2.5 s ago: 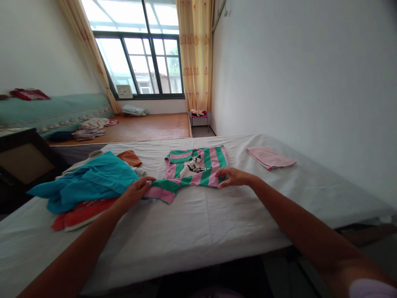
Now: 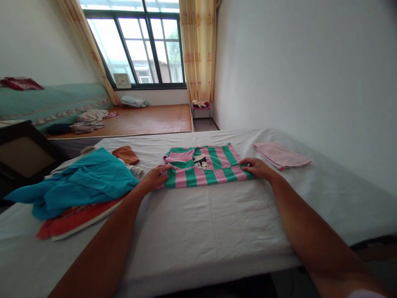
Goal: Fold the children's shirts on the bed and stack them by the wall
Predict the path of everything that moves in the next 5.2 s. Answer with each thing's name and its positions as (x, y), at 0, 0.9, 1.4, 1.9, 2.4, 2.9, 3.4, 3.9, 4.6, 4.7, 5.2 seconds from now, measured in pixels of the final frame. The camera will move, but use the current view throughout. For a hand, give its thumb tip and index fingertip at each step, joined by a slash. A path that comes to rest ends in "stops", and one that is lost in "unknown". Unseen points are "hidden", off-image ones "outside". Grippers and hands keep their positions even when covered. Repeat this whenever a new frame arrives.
pink and green striped shirt: (206, 166) (201, 167) (199, 169) (197, 169) (198, 168) (202, 165) (204, 167) (205, 167) (198, 167) (198, 167) (203, 170)
left hand: (171, 178)/(174, 169) (190, 181)/(192, 172) (188, 181)/(190, 173) (188, 181)/(190, 172) (181, 177)/(185, 174) (165, 176)/(173, 166) (170, 172)/(173, 164) (169, 172)/(174, 167) (183, 181)/(187, 178) (181, 178)/(186, 174) (175, 164)/(174, 155)
right hand: (242, 169)/(239, 166) (228, 170)/(224, 164) (198, 159)/(190, 156) (197, 157)/(192, 155) (187, 160)/(186, 155) (195, 171)/(190, 177) (195, 170)/(196, 168) (210, 161)/(207, 160) (194, 152)/(192, 152) (193, 147)/(191, 148) (183, 160)/(185, 163)

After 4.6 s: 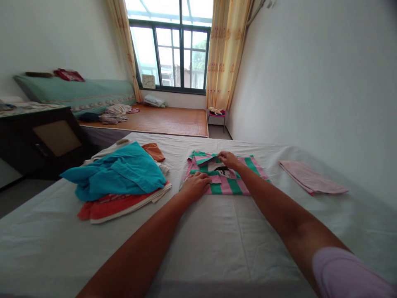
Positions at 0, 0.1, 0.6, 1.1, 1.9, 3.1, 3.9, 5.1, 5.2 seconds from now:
pink and green striped shirt: (223, 174) (224, 174) (233, 179) (226, 177) (231, 179) (226, 177) (230, 179) stops
left hand: (210, 186)/(213, 183) (208, 182)/(212, 179) (207, 167)/(203, 159) (201, 171)/(201, 164) (204, 185)/(203, 187) (206, 166)/(210, 163) (195, 190)/(201, 180) (196, 166)/(192, 173) (197, 166)/(192, 173)
right hand: (219, 158)/(217, 158) (220, 153)/(218, 153) (216, 165)/(216, 169) (244, 161)/(245, 155) (271, 168)/(264, 166) (252, 170)/(250, 164) (234, 178)/(226, 171) (213, 178)/(214, 163) (212, 179)/(213, 164)

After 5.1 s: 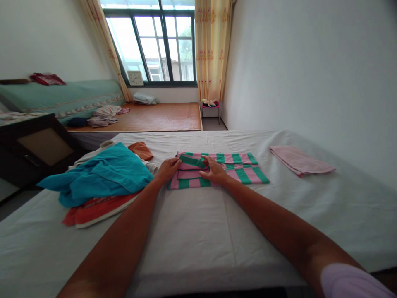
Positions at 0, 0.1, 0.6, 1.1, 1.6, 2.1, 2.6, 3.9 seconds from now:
left hand: (182, 162)/(178, 169) (182, 161)/(179, 169) (180, 157)/(183, 158) (181, 158)/(182, 157) (182, 163)/(184, 162) (180, 163)/(182, 159) (194, 173)/(194, 163) (186, 169)/(184, 161)
right hand: (201, 172)/(201, 157) (200, 173)/(201, 157) (210, 161)/(204, 153) (201, 174)/(196, 169) (206, 162)/(204, 158) (207, 162)/(207, 156) (195, 176)/(195, 166) (240, 159)/(242, 158)

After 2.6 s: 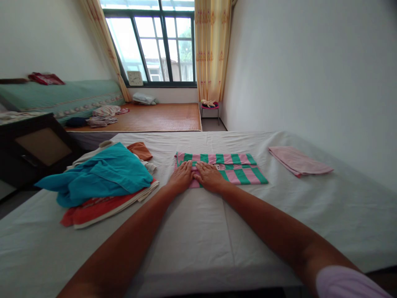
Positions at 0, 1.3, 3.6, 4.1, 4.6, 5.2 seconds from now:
left hand: (193, 173)/(193, 163) (185, 169)/(183, 162) (236, 166)/(232, 164) (223, 160)/(222, 157) (214, 171)/(213, 161) (213, 171)/(213, 161)
right hand: (194, 176)/(194, 166) (239, 159)/(241, 158) (260, 161)/(254, 160) (255, 160)/(251, 158) unknown

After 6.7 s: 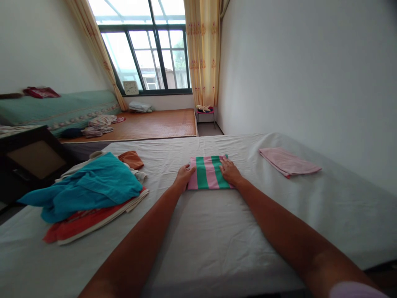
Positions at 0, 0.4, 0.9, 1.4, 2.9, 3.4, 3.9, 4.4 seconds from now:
pink and green striped shirt: (209, 173) (213, 174) (210, 179) (210, 179) (203, 173) (220, 168) (282, 140) (285, 148)
left hand: (198, 166)/(194, 163) (203, 172)/(202, 158) (200, 170)/(202, 168) (199, 170)/(204, 167) (186, 164)/(193, 162) (188, 164)/(194, 162) (190, 165)/(196, 164) (197, 171)/(199, 170)

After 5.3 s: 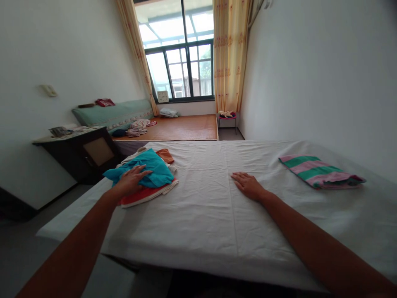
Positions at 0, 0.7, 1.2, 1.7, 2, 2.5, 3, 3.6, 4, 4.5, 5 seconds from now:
turquoise shirt: (144, 169) (222, 164) (211, 169) (216, 171) (216, 173) (215, 156) (220, 160) (223, 158) (227, 165) (224, 168) (231, 161)
left hand: (146, 179)/(147, 173) (187, 143)/(188, 144) (184, 157)/(189, 155) (192, 175)/(197, 169) (194, 176)/(196, 174) (173, 148)/(179, 146) (199, 169)/(197, 164) (191, 161)/(190, 163) (173, 149)/(172, 149) (205, 176)/(211, 168) (204, 172)/(206, 171)
right hand: (236, 183)/(230, 176) (251, 165)/(243, 168) (241, 178)/(243, 162) (246, 178)/(243, 166) (246, 171)/(243, 168) (266, 134)/(269, 128) (243, 169)/(246, 158) (262, 157)/(259, 155) (276, 161)/(275, 158) (243, 172)/(242, 169) (260, 131)/(261, 129)

